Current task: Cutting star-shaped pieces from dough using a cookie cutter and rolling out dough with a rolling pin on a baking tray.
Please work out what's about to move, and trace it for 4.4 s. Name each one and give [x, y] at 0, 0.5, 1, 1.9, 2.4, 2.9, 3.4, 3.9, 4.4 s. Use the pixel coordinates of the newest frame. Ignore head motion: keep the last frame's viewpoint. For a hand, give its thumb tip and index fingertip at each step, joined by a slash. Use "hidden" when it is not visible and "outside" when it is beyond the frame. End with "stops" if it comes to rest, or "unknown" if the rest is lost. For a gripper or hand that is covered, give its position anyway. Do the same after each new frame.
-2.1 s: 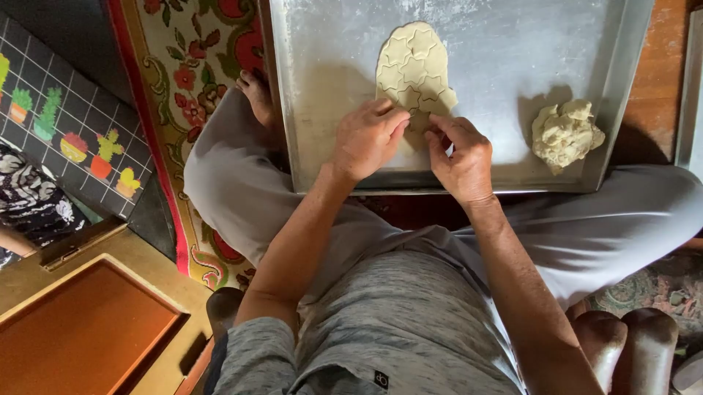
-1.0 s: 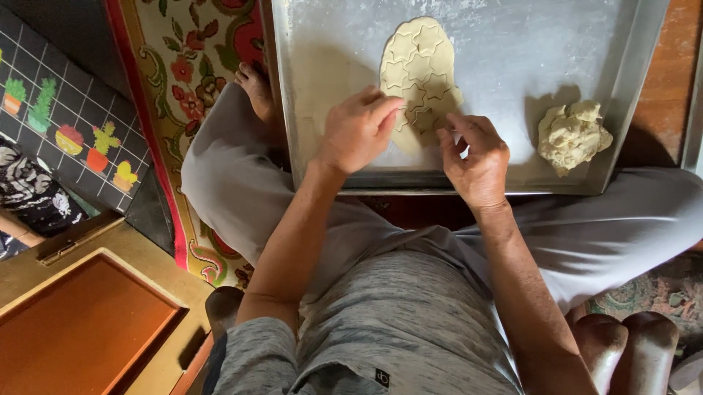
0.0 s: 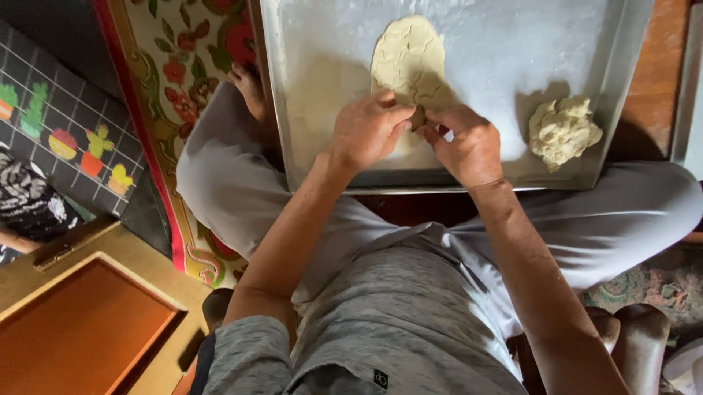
star-shaped metal cookie cutter: [417, 116] hidden hidden [419, 118] [418, 119] [415, 125] [416, 131] [399, 151] [403, 145]
left hand: [408, 125]/[413, 116] [364, 56]/[356, 13] [360, 57]/outside [405, 132]/[408, 117] [409, 132]/[407, 115] [409, 135]/[411, 112] [416, 140]/[421, 116] [396, 161]/[401, 139] [373, 133]/[376, 107]
right hand: [424, 123]/[429, 115] [386, 78]/[423, 16] [360, 80]/[396, 23] [443, 134]/[445, 131] [453, 135]/[455, 130] [457, 133]/[456, 131] [478, 123]/[476, 120] stops

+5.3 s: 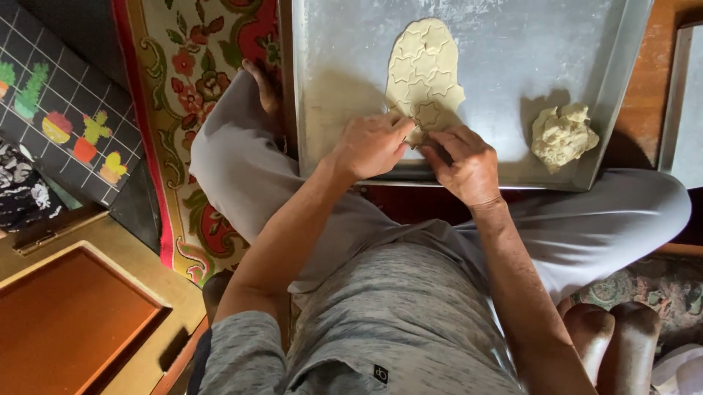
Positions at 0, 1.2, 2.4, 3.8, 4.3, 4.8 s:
star-shaped metal cookie cutter: [415, 136] [414, 131] [411, 132] [411, 122] stops
left hand: [403, 148]/[405, 131] [397, 142]/[410, 111] [376, 104]/[376, 88] [377, 90]/[377, 87] [379, 92]/[379, 84] [380, 95]/[379, 86]
right hand: [423, 145]/[431, 136] [429, 142]/[428, 136] [406, 145]/[421, 125] [407, 143]/[426, 116] [411, 143]/[425, 123] [410, 144]/[429, 129]

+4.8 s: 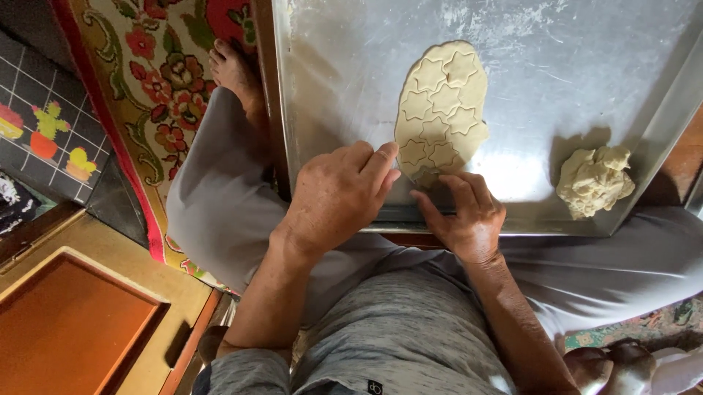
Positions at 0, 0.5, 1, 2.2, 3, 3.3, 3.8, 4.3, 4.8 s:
star-shaped metal cookie cutter: [425, 177] [424, 174] [426, 175] hidden hidden hidden [432, 193] [430, 182] [432, 181]
left hand: [391, 166]/[389, 151] [393, 169]/[393, 152] [396, 171]/[393, 150] [376, 160]/[363, 156] [395, 176]/[397, 148] [392, 174]/[387, 170] [402, 186]/[403, 172] [417, 181]/[430, 173] [424, 191]/[433, 175]
right hand: [420, 192]/[443, 177] [419, 189]/[445, 181] [419, 187]/[445, 182] [385, 152]/[427, 82] [391, 124]/[411, 73] [378, 122]/[414, 75] [545, 186]/[540, 142] [505, 206]/[524, 187] [492, 195]/[502, 187]

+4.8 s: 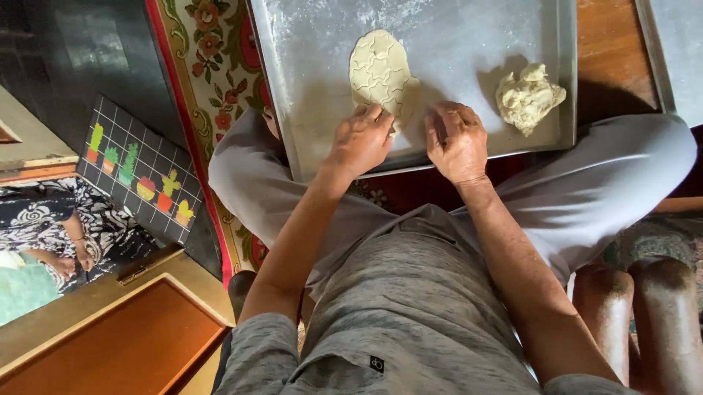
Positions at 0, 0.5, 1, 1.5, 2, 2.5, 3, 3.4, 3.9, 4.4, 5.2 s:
star-shaped metal cookie cutter: [389, 127] [339, 133] [340, 134] [334, 130] stops
strip of excess dough: hidden [413, 87] [411, 97] [409, 88] [401, 78] [394, 78] [390, 76] [392, 64] [381, 60] [377, 54] [376, 45]
left hand: [387, 140]/[388, 122] [341, 136]/[335, 129] [341, 120]/[330, 107] [343, 63]/[343, 54] [347, 31]/[347, 25] [364, 75]/[375, 80] [363, 82]/[370, 91] [357, 71]/[363, 77] [354, 65]/[379, 54] [364, 56]/[385, 40] [358, 62]/[371, 62]
right hand: [428, 118]/[433, 109] [431, 116]/[434, 106] [411, 103]/[419, 92] [412, 91]/[416, 87] [412, 85]/[410, 81] [400, 82]/[402, 81] [396, 81]/[398, 83] [392, 64]/[397, 63] [386, 63]/[384, 70] [382, 59]/[382, 70] [379, 49]/[380, 56]

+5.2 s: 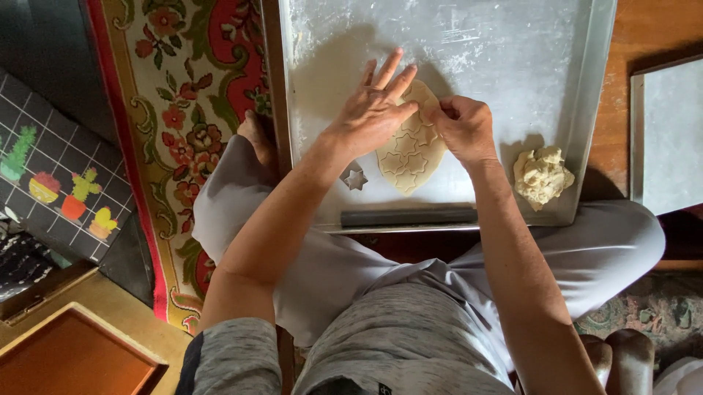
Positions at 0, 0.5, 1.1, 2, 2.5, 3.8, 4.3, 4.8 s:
strip of excess dough: [429, 106] [428, 103] [426, 101] [419, 104] [420, 102] [409, 110] [444, 105] [434, 113]
left hand: [394, 111]/[407, 113] [396, 112]/[407, 111] [384, 100]/[403, 102] [391, 106]/[419, 101] [390, 101]/[417, 102] [376, 103]/[384, 103] [371, 105]/[381, 106] [381, 123]/[391, 137]
right hand: [429, 110]/[424, 115] [429, 107]/[430, 117] [424, 101]/[424, 103] [412, 91]/[421, 82] [423, 92]/[421, 94] [414, 106]/[410, 107] [450, 109]/[448, 107] [430, 117]/[427, 108]

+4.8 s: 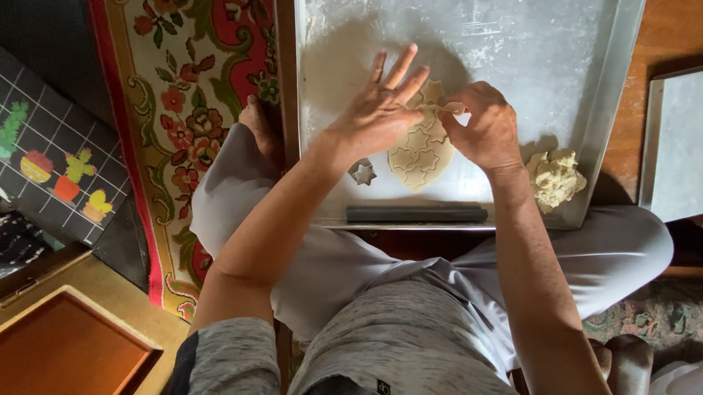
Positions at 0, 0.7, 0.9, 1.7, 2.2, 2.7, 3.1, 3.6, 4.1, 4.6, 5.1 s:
strip of excess dough: [448, 109] [451, 142] [448, 147] [441, 123] [430, 124] [426, 133] [441, 136] [442, 143] [451, 146] [461, 146] [453, 152]
left hand: [392, 117]/[401, 132] [374, 112]/[375, 133] [389, 113]/[387, 128] [380, 101]/[373, 115] [382, 98]/[377, 110] [381, 96]/[374, 110] [388, 108]/[386, 106] [392, 129]/[394, 135] [380, 116]/[388, 121] [377, 114]/[385, 122] [376, 114]/[383, 123]
right hand: [443, 113]/[441, 104] [440, 142]/[442, 141] [439, 149]/[438, 145] [441, 128]/[436, 121] [407, 127]/[415, 115] [406, 131]/[408, 132] [426, 135]/[429, 136] [448, 150]/[454, 143] [442, 157]/[458, 134] [478, 144]/[481, 146] [464, 163]/[464, 155]

